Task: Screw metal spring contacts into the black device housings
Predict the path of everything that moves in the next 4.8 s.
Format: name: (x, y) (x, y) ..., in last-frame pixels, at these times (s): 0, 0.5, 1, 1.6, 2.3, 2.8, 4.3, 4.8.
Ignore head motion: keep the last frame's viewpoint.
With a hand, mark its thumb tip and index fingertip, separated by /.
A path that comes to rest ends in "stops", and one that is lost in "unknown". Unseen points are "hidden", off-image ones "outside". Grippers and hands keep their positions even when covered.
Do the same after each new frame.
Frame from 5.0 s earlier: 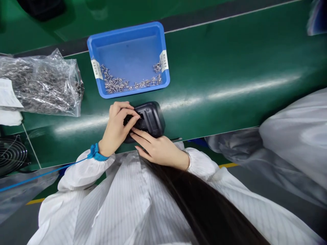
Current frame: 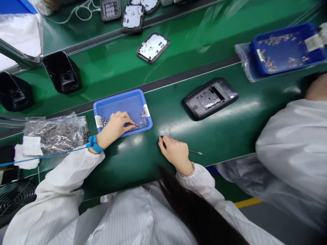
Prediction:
black device housing: (211, 99) (211, 99) (171, 159) (137, 159) (139, 159) (147, 156) (147, 155) (102, 135)
black-handled screwdriver: (180, 148) (164, 143) (162, 157) (160, 178) (160, 178) (129, 173) hidden (180, 146)
left hand: (134, 127)/(134, 126) (132, 127)/(131, 124) (133, 177)/(135, 172) (129, 160)/(128, 161) (131, 160)/(130, 146) (139, 158)/(141, 140) (143, 175)/(130, 152) (101, 164)/(83, 155)
right hand: (161, 138)/(165, 145) (163, 138)/(165, 140) (156, 187)/(147, 173) (130, 188)/(124, 176) (131, 188)/(125, 176) (139, 167)/(126, 158) unknown

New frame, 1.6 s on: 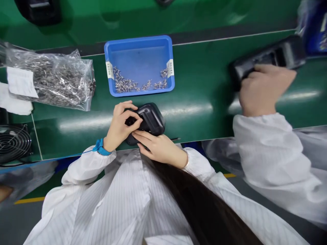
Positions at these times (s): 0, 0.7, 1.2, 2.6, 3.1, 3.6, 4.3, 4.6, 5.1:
black device housing: (145, 122) (146, 123) (154, 123) (153, 123) (104, 93) outside stops
black device housing: (266, 60) (266, 60) (266, 60) (266, 60) (266, 60) (266, 60) (202, 112) (141, 136) (139, 132)
black-handled screwdriver: (172, 140) (172, 140) (162, 114) hidden (195, 114) (199, 113) hidden hidden hidden
left hand: (141, 119)/(140, 119) (142, 118)/(144, 104) (152, 118)/(156, 100) (156, 134)/(150, 104) (114, 112)/(91, 95) unknown
right hand: (139, 145)/(132, 134) (140, 145)/(133, 135) (209, 84)/(153, 102) unknown

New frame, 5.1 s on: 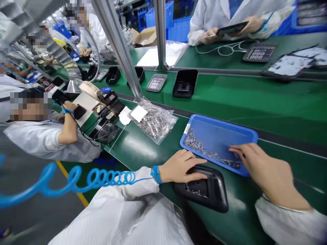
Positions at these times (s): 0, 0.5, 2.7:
black device housing: (201, 187) (200, 181) (208, 181)
black-handled screwdriver: hidden (225, 204) (243, 178)
left hand: (210, 182)/(206, 162) (211, 190)/(204, 184) (213, 180)/(223, 161)
right hand: (236, 156)/(228, 151) (221, 192)/(209, 181) outside/(254, 155)

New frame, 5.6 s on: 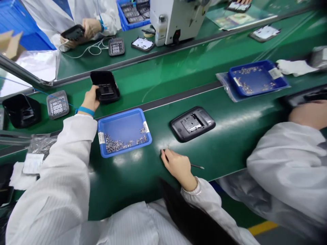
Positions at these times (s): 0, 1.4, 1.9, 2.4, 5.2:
black device housing: (105, 86) (50, 110) stops
black device housing: (193, 124) (135, 178) (132, 178) (136, 174) (137, 178)
black-handled screwdriver: (183, 161) hidden (150, 194) hidden (170, 172)
left hand: (102, 77)/(101, 80) (127, 179)/(124, 164) (134, 192)/(133, 190) (132, 171)/(133, 171) (138, 173)/(136, 154)
right hand: (162, 151)/(166, 157) (136, 145)/(136, 143) (139, 184)/(134, 183) (142, 186)/(138, 184) (161, 166)/(170, 175)

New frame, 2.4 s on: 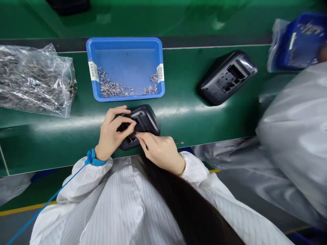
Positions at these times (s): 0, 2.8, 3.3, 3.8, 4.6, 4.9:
black device housing: (138, 126) (139, 129) (143, 140) outside outside outside
black-handled screwdriver: hidden (180, 128) (182, 128) (186, 127) (183, 125) (198, 117)
left hand: (133, 122)/(133, 123) (139, 125)/(141, 103) (123, 149)/(125, 120) outside (130, 74)/(126, 75) (132, 74)/(124, 75)
right hand: (142, 139)/(137, 137) (174, 120)/(175, 132) (164, 115)/(167, 124) (167, 113)/(168, 124) (162, 116)/(164, 120) (179, 104)/(177, 109)

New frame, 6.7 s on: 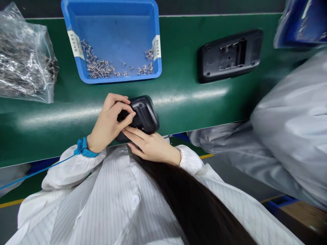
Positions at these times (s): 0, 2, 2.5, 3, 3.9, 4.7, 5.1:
black device housing: (137, 118) (133, 119) (136, 137) outside outside stops
black device housing: (231, 56) (231, 56) (231, 56) (231, 56) (233, 49) (138, 122) (139, 122)
black-handled screwdriver: (168, 137) (150, 130) (180, 114) (179, 111) (218, 79) (174, 141) (172, 139)
left hand: (133, 113)/(131, 112) (143, 117)/(146, 90) (120, 142)/(124, 131) outside (138, 60)/(132, 61) (134, 123)/(131, 124) (131, 118)/(130, 118)
right hand: (129, 145)/(121, 131) (143, 191)/(144, 162) (162, 98)/(165, 107) (159, 95)/(161, 107) (212, 68)/(206, 70) (133, 148)/(125, 135) (134, 147)/(126, 135)

